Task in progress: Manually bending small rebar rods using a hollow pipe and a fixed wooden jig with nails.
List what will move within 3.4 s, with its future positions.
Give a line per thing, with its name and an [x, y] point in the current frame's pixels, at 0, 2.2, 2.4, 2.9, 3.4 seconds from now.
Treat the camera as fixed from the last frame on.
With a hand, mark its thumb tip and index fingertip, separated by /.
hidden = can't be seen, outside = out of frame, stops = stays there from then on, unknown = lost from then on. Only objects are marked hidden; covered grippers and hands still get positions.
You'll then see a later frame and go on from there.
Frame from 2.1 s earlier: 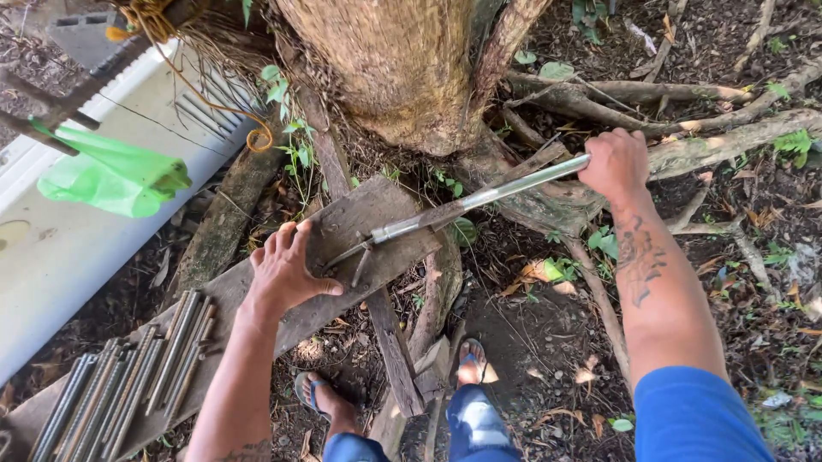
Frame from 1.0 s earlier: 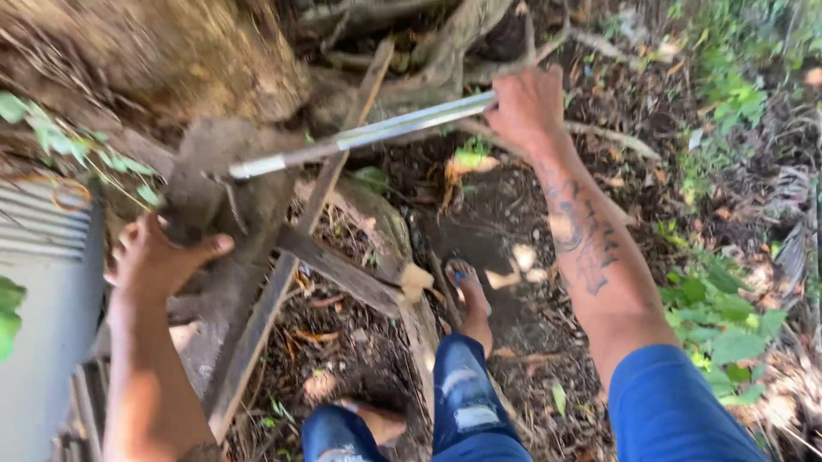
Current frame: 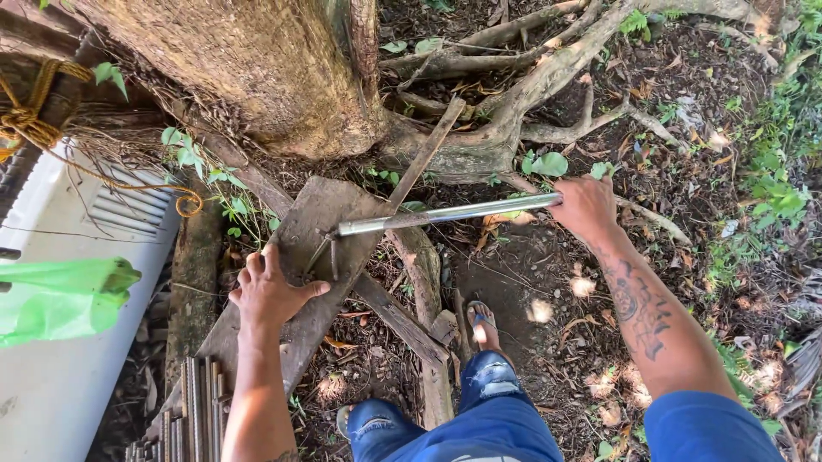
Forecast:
hollow metal pipe: [450, 213] [415, 227] [421, 252] [435, 308] [431, 309]
right hand: [551, 204]/[559, 205] [530, 273]/[529, 267] [516, 304]/[535, 303] [520, 387]/[538, 385] [519, 393]/[536, 390]

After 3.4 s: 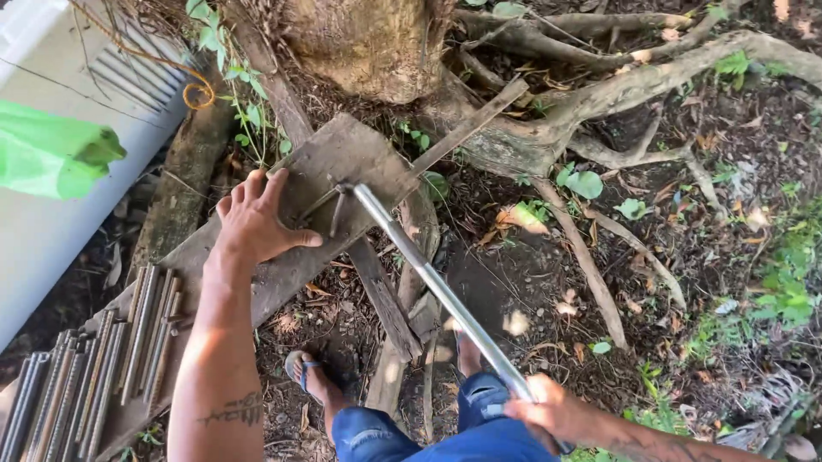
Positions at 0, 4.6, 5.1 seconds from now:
left hand: [321, 250]/[282, 167] [359, 250]/[320, 170] [339, 249]/[303, 172]

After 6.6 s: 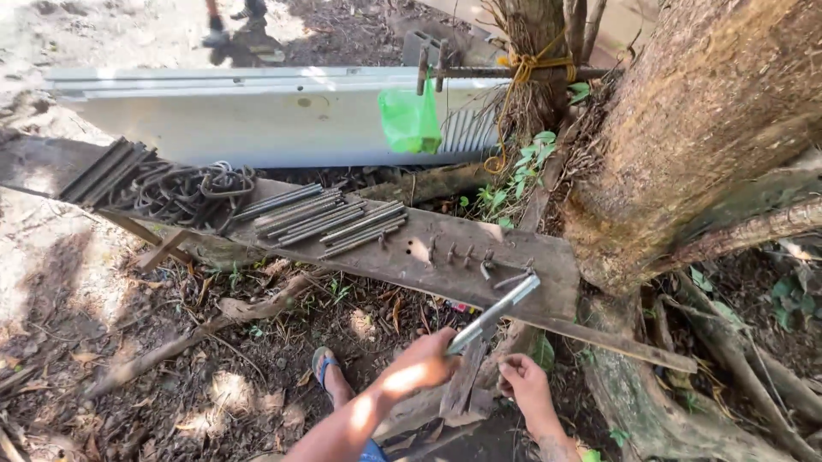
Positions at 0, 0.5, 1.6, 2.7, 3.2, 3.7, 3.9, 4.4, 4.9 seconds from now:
hollow metal pipe: [460, 341] [449, 367] [419, 380] [432, 381] [442, 377] [444, 372] [444, 381] [454, 376] [458, 373]
bent rebar piece: [512, 266] [512, 266] [515, 265] [511, 259] [511, 257] [501, 248] [507, 249] [508, 254] [510, 257]
left hand: [461, 364]/[456, 346] [457, 380]/[454, 360] [425, 390]/[419, 372] [446, 374]/[451, 367] [451, 377]/[450, 354] [451, 378]/[451, 356] [458, 378]/[458, 359] [463, 383]/[461, 367] [467, 383]/[463, 380]
right hand: [503, 368]/[503, 367] [537, 338]/[537, 335] [533, 266]/[530, 267] [533, 270]/[532, 264] [534, 251]/[539, 238] [509, 253]/[508, 244] [514, 253]/[512, 244] stops

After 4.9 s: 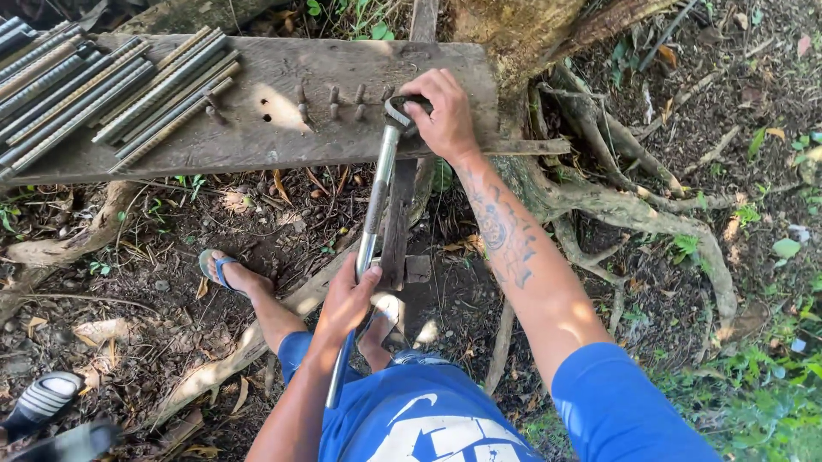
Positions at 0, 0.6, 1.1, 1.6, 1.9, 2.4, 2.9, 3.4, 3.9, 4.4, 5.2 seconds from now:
hollow metal pipe: [365, 259] [365, 256] [365, 259] [364, 262] [363, 263] [281, 330] [213, 400] [153, 409] [138, 374] [144, 390] [143, 378]
bent rebar piece: [405, 108] [399, 111] [399, 112] [399, 111] [399, 109] [460, 85] [162, 113] outside outside hidden hidden
straight ribbed rebar rod: hidden hidden hidden hidden hidden hidden hidden hidden hidden [79, 129] [97, 121]
left hand: [378, 269]/[371, 265] [379, 271]/[366, 269] [380, 273]/[366, 269] [380, 274]/[368, 269] [380, 275]/[369, 268] [304, 326]/[296, 329] [223, 383]/[218, 395] [164, 409]/[158, 419] [147, 360]/[151, 373] [153, 391]/[144, 397] [153, 373]/[146, 381]
right hand: [407, 107]/[407, 94] [401, 111]/[402, 97] [399, 111]/[406, 98] [398, 109]/[400, 98] [399, 108]/[402, 98] [456, 70]/[460, 57] [163, 116]/[140, 101] outside outside [134, 102]/[115, 79] [165, 106]/[165, 104]

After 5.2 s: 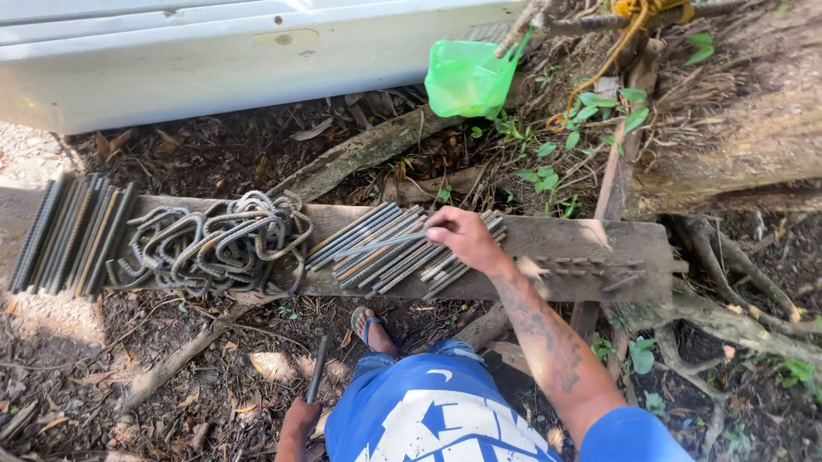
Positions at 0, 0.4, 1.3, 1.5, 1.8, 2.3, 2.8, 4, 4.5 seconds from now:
hollow metal pipe: [310, 400] [304, 387] [330, 396] [361, 438] [370, 459] [370, 418] [403, 424] [679, 337] [694, 310]
straight ribbed rebar rod: [383, 244] [568, 239] [592, 249] [583, 243] [579, 247] [564, 253] [586, 253] stops
left hand: [319, 398]/[308, 402] [323, 390]/[298, 391] [349, 389]/[337, 406] [376, 420]/[370, 433] [377, 430]/[367, 445] [386, 418]/[374, 429] [421, 430]/[397, 426] [594, 252]/[593, 247] [585, 257]/[590, 250]
right hand: [429, 238]/[427, 235] [637, 257]/[633, 253] [647, 244]/[640, 242] [635, 238]/[630, 235] [616, 250]/[615, 244] [602, 258]/[600, 252] [616, 275]/[623, 258] [671, 336]/[667, 340] [671, 304]/[668, 295]

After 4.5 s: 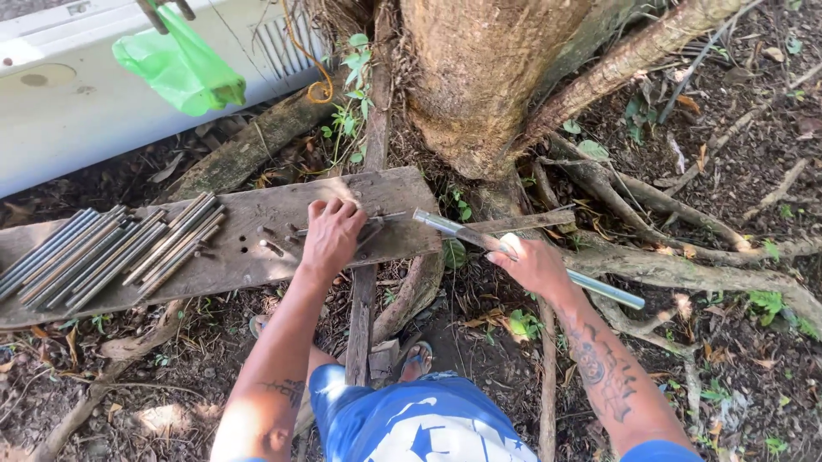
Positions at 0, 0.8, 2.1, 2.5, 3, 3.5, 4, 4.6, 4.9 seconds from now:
hollow metal pipe: [527, 258] [520, 215] [499, 221] [506, 216] [511, 213] [509, 223] [509, 222] [515, 225] [516, 220]
left hand: [351, 226]/[359, 218] [348, 220]/[361, 216] [359, 225]/[357, 218] [357, 218]/[360, 215] [350, 216]/[360, 212] [320, 224]/[326, 203] [302, 216]/[297, 192] [314, 231]/[317, 222] [315, 226]/[316, 218]
right hand: [490, 256]/[504, 248] [485, 228]/[488, 206] [582, 234]/[592, 230] [584, 232]/[600, 233] [588, 231]/[604, 228] [594, 239]/[604, 239] [599, 234]/[608, 234] [607, 235]/[617, 232] [605, 232]/[614, 230]

